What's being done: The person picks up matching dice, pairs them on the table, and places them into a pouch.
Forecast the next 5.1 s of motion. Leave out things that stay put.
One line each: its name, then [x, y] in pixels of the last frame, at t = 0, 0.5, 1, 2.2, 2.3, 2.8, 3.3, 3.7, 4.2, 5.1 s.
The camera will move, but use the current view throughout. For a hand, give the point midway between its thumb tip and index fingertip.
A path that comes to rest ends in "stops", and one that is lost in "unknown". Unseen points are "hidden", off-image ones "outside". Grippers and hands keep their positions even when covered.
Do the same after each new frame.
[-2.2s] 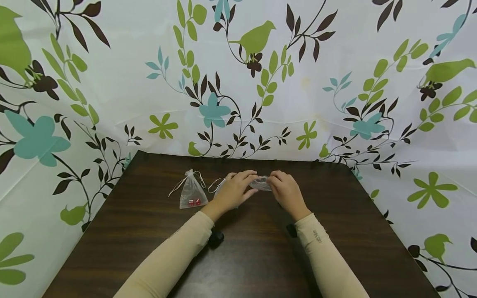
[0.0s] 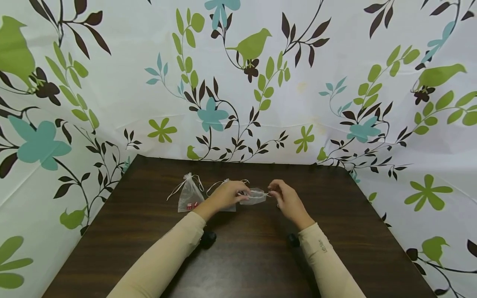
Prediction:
pair of gray dice: [279, 207] [279, 207] [280, 206] [276, 192] [272, 190] [261, 195] hidden hidden hidden [252, 206]
right hand: [268, 192] [275, 207] [277, 211] [272, 194] [269, 192] [258, 198] [259, 202] [260, 202] [258, 204] [260, 208]

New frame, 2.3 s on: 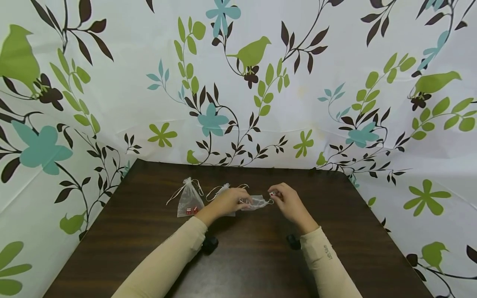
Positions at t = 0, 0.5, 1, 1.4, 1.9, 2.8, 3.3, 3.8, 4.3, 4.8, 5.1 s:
pair of gray dice: [272, 195] [261, 199] hidden hidden hidden [252, 210] [251, 217] [252, 214] [251, 211] [254, 209] [256, 209]
left hand: [250, 209] [251, 210] [250, 210] [249, 210] [249, 210] [248, 208] [248, 200] [242, 196] [239, 197] stops
right hand: [268, 197] [258, 202] [259, 207] [260, 206] [258, 208] [260, 212] [265, 210] [266, 209] [269, 207] [277, 206] [279, 207]

